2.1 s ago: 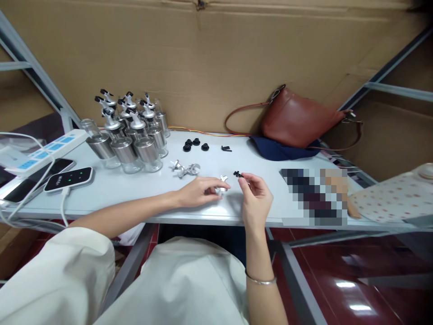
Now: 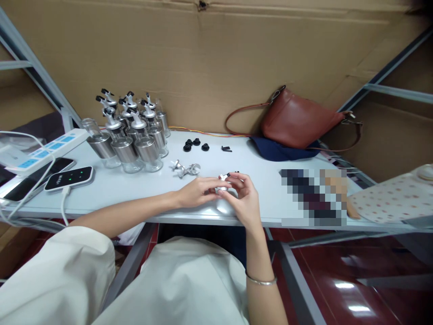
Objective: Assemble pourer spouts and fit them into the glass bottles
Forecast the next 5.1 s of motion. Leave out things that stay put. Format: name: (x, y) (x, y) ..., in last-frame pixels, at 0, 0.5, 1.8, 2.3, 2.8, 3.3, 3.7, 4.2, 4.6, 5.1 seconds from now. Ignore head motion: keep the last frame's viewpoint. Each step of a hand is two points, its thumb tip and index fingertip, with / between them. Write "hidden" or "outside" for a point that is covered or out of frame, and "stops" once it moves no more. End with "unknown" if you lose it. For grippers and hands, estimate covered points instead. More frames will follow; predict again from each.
silver pourer spout body: (222, 184) (222, 185) (225, 188) (224, 189) (229, 185) (229, 185) (233, 183) (235, 180) (229, 180) (225, 181)
black ribbed stopper: hidden hidden hidden hidden hidden hidden (209, 141) (217, 182) stops
left hand: (221, 195)/(231, 189) (221, 196)/(231, 191) (223, 200)/(234, 196) (222, 200)/(233, 195) (206, 148)/(210, 149) (203, 142)/(205, 145) (208, 137)/(208, 140) (215, 174)/(209, 183) stops
right hand: (219, 190)/(229, 176) (220, 191)/(229, 178) (232, 181)/(228, 181) (229, 181)/(224, 181) (237, 178)/(232, 179) (236, 179)/(230, 179) (241, 177)/(235, 177) (245, 177)/(241, 177) (240, 181)/(238, 181) (234, 180)/(232, 181)

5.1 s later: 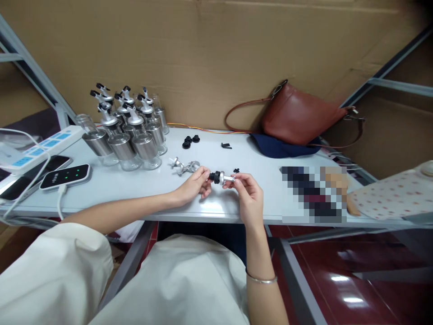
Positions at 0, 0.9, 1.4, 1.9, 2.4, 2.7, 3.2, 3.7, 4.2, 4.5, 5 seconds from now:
black ribbed stopper: (215, 177) (215, 178) (222, 182) (221, 179) (220, 184) (219, 187) (218, 190) (219, 185) (220, 185) (219, 184) (219, 182)
left hand: (212, 171)/(208, 177) (217, 174)/(209, 180) (222, 181)/(215, 179) (220, 177)/(222, 174) (222, 186)/(218, 182) (223, 190)/(216, 185) (221, 194)/(214, 189) (220, 186)/(218, 184) (219, 188)/(225, 181) (219, 191)/(224, 178) (219, 188)/(221, 177)
right hand: (234, 178)/(232, 178) (233, 176)/(230, 176) (225, 178)/(223, 188) (225, 182)/(224, 176) (221, 185)/(222, 182) (219, 189)/(222, 185) (219, 194)/(222, 190) (219, 187)/(224, 187) (221, 187)/(226, 186) (220, 189)/(225, 186) (219, 187)/(222, 179)

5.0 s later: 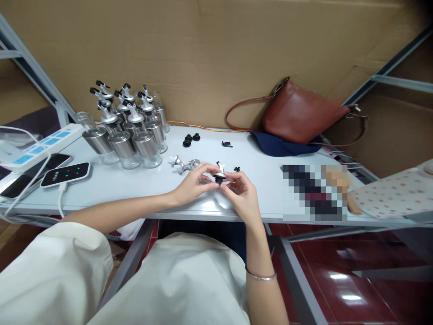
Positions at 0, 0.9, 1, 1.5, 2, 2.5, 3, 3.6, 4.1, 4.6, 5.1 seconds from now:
silver pourer spout body: (221, 172) (217, 172) (217, 171) (217, 171) (219, 173) (220, 174) (223, 180) (224, 180) (225, 180) (222, 176) (222, 182)
black ribbed stopper: (220, 180) (218, 182) (218, 181) (217, 182) (219, 183) (220, 183) (222, 188) (221, 189) (222, 188) (220, 185) (220, 193)
black spout lever: (227, 144) (227, 144) (227, 144) (227, 144) (227, 143) (233, 152) (233, 167) (228, 172) (228, 172) (223, 170) (222, 176)
left hand: (220, 186)/(222, 175) (222, 191)/(226, 176) (222, 189)/(226, 175) (222, 188)/(226, 176) (222, 190)/(227, 178) (222, 191)/(223, 175) (221, 196)/(229, 185) (222, 198)/(229, 187) (223, 197)/(230, 185) (220, 193)/(226, 181) (221, 201)/(226, 188)
right hand: (220, 185)/(223, 177) (220, 187)/(222, 179) (220, 186)/(221, 177) (243, 149)/(236, 149) (234, 146)/(231, 146) (238, 161)/(238, 164) (234, 175)/(237, 177) (232, 180)/(232, 178) (231, 181)/(231, 180) (221, 188)/(225, 171) (221, 192)/(224, 179)

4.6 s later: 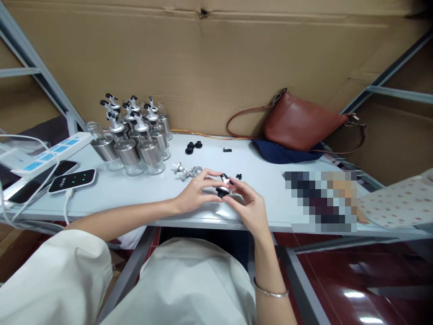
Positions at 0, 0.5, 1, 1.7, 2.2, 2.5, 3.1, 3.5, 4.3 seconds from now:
left hand: (223, 200)/(228, 188) (223, 208)/(228, 194) (225, 204)/(226, 186) (221, 189)/(225, 186) (224, 194)/(229, 184) (221, 196)/(230, 185) (221, 198)/(220, 184) (222, 194)/(222, 185) (218, 198)/(222, 187)
right hand: (223, 195)/(227, 177) (223, 199)/(226, 186) (230, 193)/(233, 191) (226, 194)/(228, 188) (227, 194)/(228, 185) (225, 196)/(225, 189) (224, 200)/(230, 191) (224, 198)/(227, 189) (224, 198)/(226, 188)

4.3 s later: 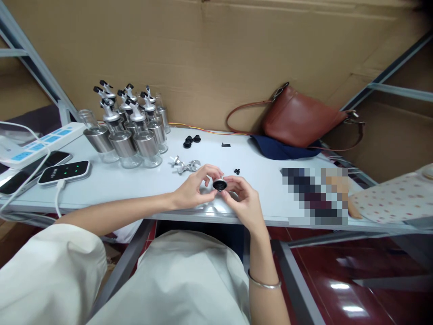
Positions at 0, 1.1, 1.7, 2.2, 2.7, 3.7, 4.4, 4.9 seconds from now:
silver pourer spout body: (220, 181) (225, 178) (224, 181) (232, 174) (238, 173) (239, 172) (268, 169) (245, 152)
black ribbed stopper: (219, 185) (223, 187) (223, 188) (232, 181) (238, 180) (238, 180) (264, 180) (241, 168)
black spout lever: hidden (226, 171) (226, 170) (233, 165) (238, 163) (240, 163) (274, 156) (250, 136)
glass bottle with steel sleeve: (99, 139) (99, 139) (99, 139) (99, 139) (99, 139) (139, 175) (226, 188) (231, 189)
left hand: (216, 192)/(220, 180) (222, 193)/(225, 182) (220, 190)/(224, 177) (184, 144)/(189, 136) (169, 115)/(172, 102) (135, 151)/(127, 146) (243, 184)/(236, 164) (248, 190)/(236, 152)
right hand: (222, 192)/(224, 182) (223, 193)/(230, 185) (221, 191)/(227, 184) (232, 184)/(229, 176) (237, 183)/(235, 174) (237, 182)/(236, 174) (262, 187)/(264, 169) (229, 179)/(234, 152)

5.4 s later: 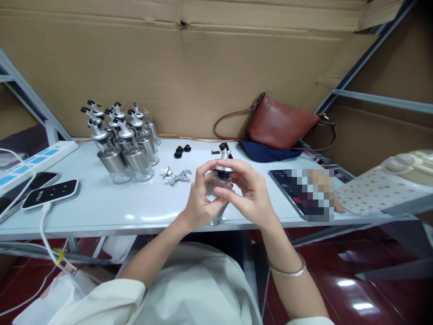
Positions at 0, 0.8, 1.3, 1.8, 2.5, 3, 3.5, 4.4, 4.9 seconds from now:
silver pourer spout body: (224, 160) (222, 164) (223, 170) (223, 174) (121, 161) (62, 144) (65, 137) hidden hidden
black spout lever: (224, 147) (220, 149) (223, 159) (225, 163) (116, 152) (49, 133) (53, 127) hidden hidden
glass bottle with steel sleeve: (217, 199) (216, 199) (216, 200) (216, 202) (135, 192) (86, 173) (89, 163) (98, 173) (98, 173)
left hand: (232, 194)/(217, 163) (234, 197)/(217, 170) (229, 194)/(217, 173) (229, 196)/(218, 176) (133, 175)/(117, 159) (93, 163)/(48, 145) (93, 155)/(61, 149) (137, 103)/(133, 102) (141, 118)/(128, 116)
right hand: (214, 190)/(214, 164) (216, 189)/(212, 167) (217, 186)/(213, 178) (217, 187)/(217, 182) (210, 196)/(212, 176) (207, 199)/(202, 190) stops

